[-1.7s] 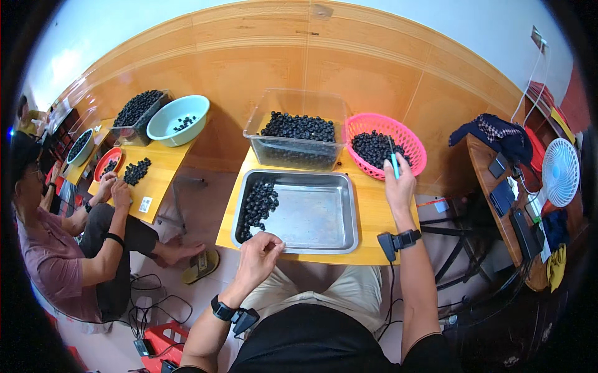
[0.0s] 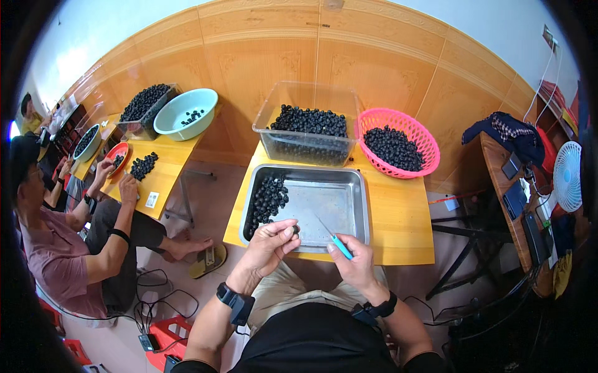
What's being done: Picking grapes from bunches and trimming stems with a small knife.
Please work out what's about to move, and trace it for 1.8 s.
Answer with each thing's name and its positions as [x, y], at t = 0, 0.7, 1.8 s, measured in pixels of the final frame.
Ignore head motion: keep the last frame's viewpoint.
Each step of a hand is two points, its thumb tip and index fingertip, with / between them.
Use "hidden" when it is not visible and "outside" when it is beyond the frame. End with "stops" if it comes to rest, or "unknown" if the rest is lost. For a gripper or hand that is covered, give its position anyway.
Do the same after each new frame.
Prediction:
small knife with teal handle: [335, 239] [314, 249] [314, 249]
dark grape: [295, 229] [300, 241] [299, 250]
left hand: [289, 228]/[295, 223] [292, 241]/[298, 237] [291, 249]/[294, 247]
right hand: [331, 246]/[334, 236] [317, 258]/[320, 244] [318, 259]/[320, 242]

